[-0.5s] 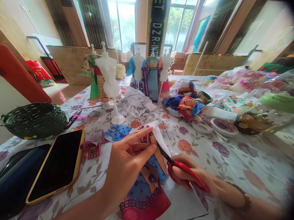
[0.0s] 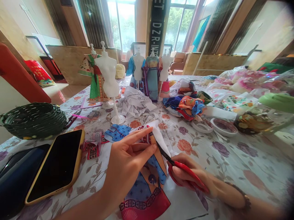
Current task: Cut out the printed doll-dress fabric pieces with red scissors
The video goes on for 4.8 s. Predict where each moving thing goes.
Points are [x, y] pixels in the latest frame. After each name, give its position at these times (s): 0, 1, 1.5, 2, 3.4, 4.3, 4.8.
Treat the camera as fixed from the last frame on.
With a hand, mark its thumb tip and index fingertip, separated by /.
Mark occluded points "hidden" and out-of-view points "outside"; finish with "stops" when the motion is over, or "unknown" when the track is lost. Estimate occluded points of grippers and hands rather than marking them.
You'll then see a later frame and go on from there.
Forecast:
left hand: [159, 145]/[153, 129] [154, 138]/[153, 130] [159, 142]/[156, 129] stops
right hand: [168, 169]/[185, 183] [170, 171]/[182, 187] [172, 168]/[184, 187] [171, 169]/[184, 186] [172, 170]/[187, 187] [173, 171]/[187, 186] [171, 170]/[187, 186]

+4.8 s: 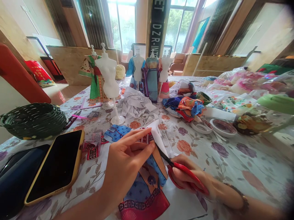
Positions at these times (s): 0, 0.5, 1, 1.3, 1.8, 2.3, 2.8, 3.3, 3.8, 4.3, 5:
left hand: [158, 142]/[152, 130] [158, 144]/[155, 131] [160, 144]/[155, 131] [159, 143]/[155, 131] [159, 145]/[157, 132] [158, 144]/[156, 131] [155, 142]/[157, 134] [155, 143]/[158, 135] [156, 143]/[157, 134] [157, 143]/[157, 134] [154, 141]/[154, 132]
right hand: [170, 170]/[186, 186] [171, 169]/[183, 186] [172, 169]/[184, 190] [170, 170]/[183, 190] [170, 168]/[183, 188] [169, 169]/[183, 187] [172, 171]/[180, 187] [170, 170]/[181, 188] [168, 170]/[180, 186] [169, 168]/[183, 185] [169, 171]/[180, 187]

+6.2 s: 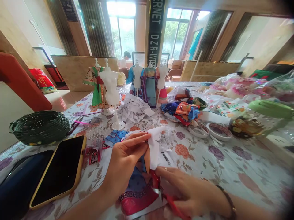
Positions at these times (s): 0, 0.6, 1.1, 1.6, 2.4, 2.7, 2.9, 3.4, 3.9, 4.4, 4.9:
red-handled scissors: [166, 197] [166, 186] [170, 175] [169, 176] [170, 174] [170, 173] [170, 172] [170, 171] [170, 170] stops
white fabric sheet with blue and red dress print: [143, 175] [145, 172] stops
left hand: [149, 143]/[151, 136] [151, 142]/[153, 136] [152, 142]/[157, 138] [151, 142]/[154, 139] [152, 142]/[155, 137] [154, 144]/[158, 141] [154, 144]/[158, 141] [155, 145]/[160, 141] [156, 146]/[159, 141] stops
right hand: [165, 211]/[152, 188] [165, 189]/[165, 186] [162, 175]/[172, 199] [164, 171]/[175, 203] [165, 169]/[175, 197] [165, 170]/[175, 198] [163, 172]/[173, 193] [159, 172]/[172, 183] [159, 171]/[174, 181] [161, 169]/[173, 185] [161, 168]/[175, 187]

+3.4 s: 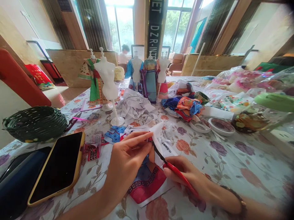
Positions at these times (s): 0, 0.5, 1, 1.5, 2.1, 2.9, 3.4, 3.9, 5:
right hand: [160, 168]/[173, 180] [160, 168]/[175, 177] [161, 165]/[173, 182] [162, 165]/[176, 183] [165, 164]/[179, 181] [163, 165]/[179, 183] [163, 165]/[181, 185] [164, 164]/[181, 188] [166, 168]/[179, 187]

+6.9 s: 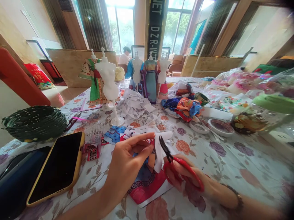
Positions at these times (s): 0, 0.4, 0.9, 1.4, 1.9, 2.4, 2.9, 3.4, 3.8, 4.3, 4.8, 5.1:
red-handled scissors: [175, 163] [175, 151] [176, 151] [178, 149] [178, 142] [177, 146] [183, 143] [181, 139] [178, 150] [174, 163] [172, 161] [172, 161]
left hand: [155, 144]/[157, 136] [157, 145]/[158, 139] [158, 149]/[158, 140] [162, 151]/[167, 153] [157, 150]/[164, 148] [160, 152]/[161, 149] [158, 150]/[156, 145] [157, 148]/[159, 148] [154, 143]/[156, 141] [152, 140]/[152, 135] stops
right hand: [169, 160]/[180, 185] [168, 151]/[164, 163] [163, 155]/[160, 148] [162, 159]/[168, 153] [163, 146]/[171, 150] [159, 150]/[171, 152] [162, 145]/[173, 148] [164, 142]/[173, 145] [171, 149]/[179, 167] [166, 164]/[186, 185] [165, 162]/[182, 180] [163, 160]/[182, 179]

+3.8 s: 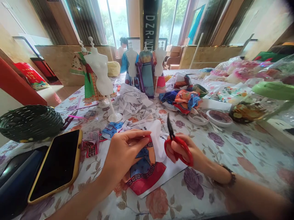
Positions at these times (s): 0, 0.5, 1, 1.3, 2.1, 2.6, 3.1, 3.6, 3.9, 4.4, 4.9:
red-handled scissors: [175, 142] [171, 155] stops
left hand: [151, 137]/[153, 135] [149, 133]/[149, 129] [149, 133]/[149, 128] [149, 132]/[149, 128] [151, 135]/[149, 128] [151, 135]/[150, 129] [151, 134]/[150, 128] [151, 134]/[149, 128] [151, 134]/[151, 129] [151, 134]/[151, 129] [151, 135]/[153, 130]
right hand: [168, 142]/[177, 158] [163, 156]/[184, 176] [162, 155]/[180, 171] [161, 153]/[180, 170] [162, 154]/[181, 172] [163, 154]/[180, 169] [168, 147]/[188, 169] [166, 149]/[188, 169] [161, 156]/[180, 170] [164, 153]/[182, 174] [163, 154]/[181, 172]

